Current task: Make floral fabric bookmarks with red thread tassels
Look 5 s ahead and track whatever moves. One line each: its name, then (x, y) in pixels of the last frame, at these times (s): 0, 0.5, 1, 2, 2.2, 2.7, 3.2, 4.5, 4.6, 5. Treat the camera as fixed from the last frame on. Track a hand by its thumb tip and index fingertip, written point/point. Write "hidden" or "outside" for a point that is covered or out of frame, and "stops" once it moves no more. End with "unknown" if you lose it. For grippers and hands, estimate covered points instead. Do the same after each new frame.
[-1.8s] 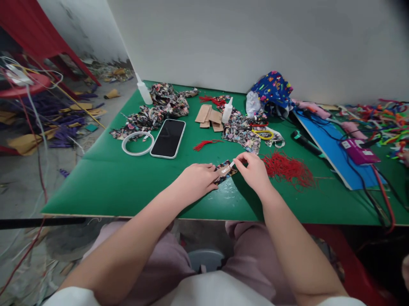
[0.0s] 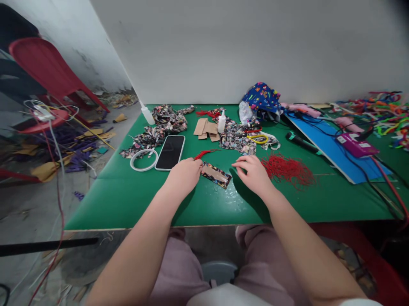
floral fabric bookmark with cardboard insert: (215, 175) (215, 174) (213, 175) (225, 172) stops
red thread tassel: (203, 154) (203, 154) (209, 152) (228, 169) (233, 172) (234, 171) (232, 172) (225, 173) (226, 174) (225, 177)
left hand: (203, 169)/(203, 167) (207, 169)/(213, 165) (208, 158)/(210, 153) (226, 171)/(227, 168) (227, 174)/(230, 171) (232, 178)/(234, 161) (238, 179)/(238, 163) (222, 173)/(230, 170) (224, 175)/(231, 169) (226, 178)/(232, 172)
right hand: (238, 168)/(232, 168) (227, 184)/(217, 186) (218, 191)/(208, 191) (245, 158)/(234, 158) (244, 157)/(233, 161) (236, 165)/(236, 167) (238, 165)/(236, 166) (229, 174)/(227, 174) stops

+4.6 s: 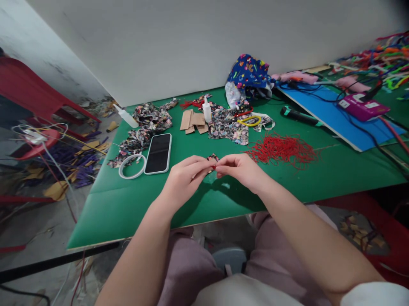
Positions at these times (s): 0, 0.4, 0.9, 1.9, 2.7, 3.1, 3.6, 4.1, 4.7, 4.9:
right hand: (214, 169)/(215, 170) (215, 169)/(214, 170) (217, 164)/(217, 168) (216, 163)/(213, 171) (215, 166)/(216, 171) (218, 164)/(223, 177) (221, 168)/(222, 176) (221, 167)/(229, 182) (221, 158)/(219, 164) (213, 172)/(208, 167)

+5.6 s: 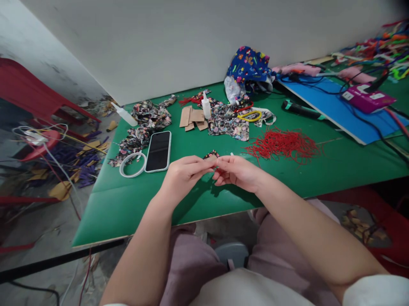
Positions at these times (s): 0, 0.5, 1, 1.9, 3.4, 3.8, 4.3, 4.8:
left hand: (210, 170)/(217, 164) (209, 169)/(215, 164) (208, 168)/(212, 166) (208, 168)/(214, 161) (206, 172)/(210, 166) stops
right hand: (215, 160)/(213, 168) (213, 167)/(215, 169) (212, 166)/(215, 170) (214, 161)/(215, 166) (213, 164)/(212, 171) (210, 172)/(208, 169) (213, 167)/(213, 169) (210, 170)/(209, 172)

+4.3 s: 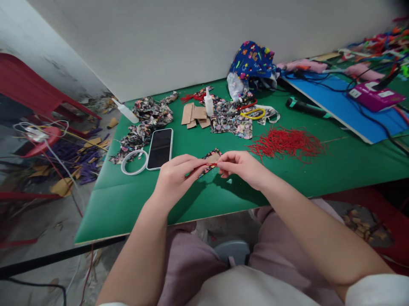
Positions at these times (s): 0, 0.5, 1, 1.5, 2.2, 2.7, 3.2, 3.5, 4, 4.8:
floral fabric bookmark with cardboard insert: (211, 160) (211, 160) (211, 160) (211, 160) (211, 160) (211, 160) (211, 160) (211, 160) (182, 170) (185, 168)
red thread tassel: (212, 165) (211, 167) (212, 167) (213, 171) (213, 167) (213, 165) (200, 163) (188, 167) (187, 173) (189, 174)
left hand: (205, 168)/(208, 163) (206, 169)/(211, 164) (207, 170)/(211, 164) (209, 173)/(215, 167) (207, 171)/(212, 166) (206, 169)/(210, 166) (193, 170)/(199, 164) (180, 173)/(184, 166) (181, 177)/(185, 174) (182, 178)/(184, 179)
right hand: (217, 164)/(217, 167) (214, 168)/(212, 170) (218, 162)/(213, 168) (214, 168)/(214, 174) (216, 165)/(217, 171) (217, 163)/(219, 169) (206, 162)/(209, 167) (194, 166)/(198, 171) (195, 167)/(201, 171) (196, 168)/(201, 171)

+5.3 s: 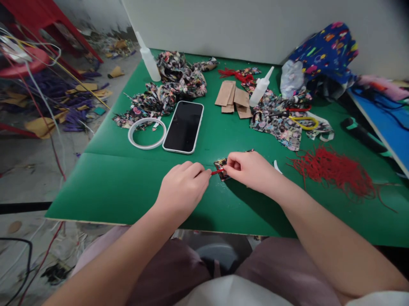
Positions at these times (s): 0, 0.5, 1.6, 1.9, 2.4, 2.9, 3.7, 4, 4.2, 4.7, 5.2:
red thread tassel: (217, 172) (212, 173) (219, 172) (219, 171) (215, 172) (218, 180) (218, 172) (217, 175) (218, 175) (213, 180) (214, 176)
left hand: (211, 176)/(208, 176) (202, 180)/(202, 175) (217, 173)/(213, 176) (217, 174)/(213, 175) (214, 175)/(214, 173) (215, 182)/(216, 178) (213, 178)/(219, 172) (214, 178)/(216, 173) (215, 178)/(218, 174) (224, 185)/(232, 161) (217, 176)/(221, 173)
right hand: (227, 167)/(233, 172) (227, 168)/(232, 173) (228, 168)/(233, 172) (228, 167)/(234, 172) (229, 160)/(232, 164) (216, 174)/(209, 177) (219, 174)/(222, 179) (219, 174)/(222, 179) (219, 175)/(221, 180) (223, 179)/(225, 187) (222, 178)/(222, 182)

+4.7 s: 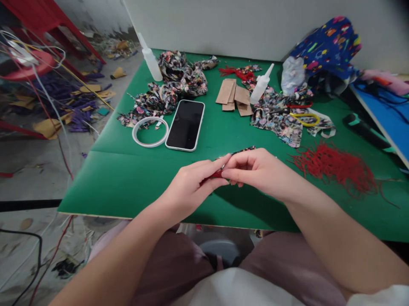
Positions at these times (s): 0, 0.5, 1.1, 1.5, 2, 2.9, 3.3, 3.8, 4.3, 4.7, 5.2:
floral fabric bookmark with cardboard insert: (234, 159) (234, 159) (234, 159) (234, 159) (234, 159) (227, 165) (225, 165) (223, 165) (224, 164) (224, 165) (234, 162)
red thread tassel: (214, 175) (214, 172) (220, 173) (221, 170) (222, 166) (221, 165) (221, 167) (220, 168) (217, 169) (210, 171) hidden
left hand: (224, 180)/(232, 157) (218, 171)/(222, 168) (217, 173)/(222, 173) (217, 173)/(222, 170) (214, 171)/(221, 166) (216, 169)/(217, 165) (216, 170)/(216, 168) (214, 173)/(212, 173) (211, 174)/(210, 172) (198, 178)/(199, 172) (220, 172)/(223, 165)
right hand: (223, 174)/(225, 181) (222, 173)/(223, 177) (222, 173)/(221, 176) (223, 170)/(223, 171) (226, 164)/(226, 167) (230, 163)/(234, 169) stops

